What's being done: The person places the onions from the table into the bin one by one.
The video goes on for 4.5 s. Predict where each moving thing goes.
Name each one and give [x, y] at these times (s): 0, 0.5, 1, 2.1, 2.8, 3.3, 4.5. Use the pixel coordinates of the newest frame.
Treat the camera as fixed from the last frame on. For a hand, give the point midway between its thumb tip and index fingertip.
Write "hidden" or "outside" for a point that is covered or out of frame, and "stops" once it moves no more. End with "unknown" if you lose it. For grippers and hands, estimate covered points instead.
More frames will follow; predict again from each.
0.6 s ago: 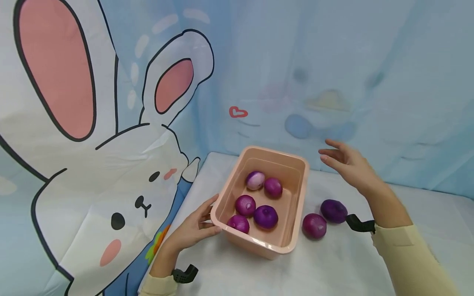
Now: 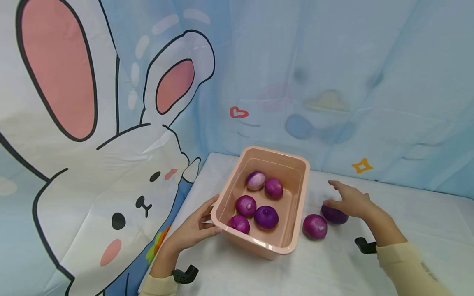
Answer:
dark purple and white onion: [335, 213] [333, 209] [339, 192] [347, 143] [276, 136] [265, 157] [259, 197]
right hand: [337, 191] [338, 207] [345, 187] [357, 138] [285, 131] [273, 143] [304, 159]

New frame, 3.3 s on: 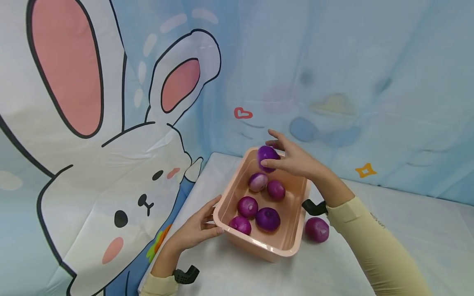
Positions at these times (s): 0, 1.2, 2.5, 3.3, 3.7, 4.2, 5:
dark purple and white onion: [269, 159] [261, 199] stops
magenta onion: [317, 230] [317, 230] [310, 230] [312, 224] [317, 216] [328, 209] [333, 176]
right hand: [277, 145] [308, 162] [316, 226] [316, 217] [324, 207] [335, 201] [341, 168]

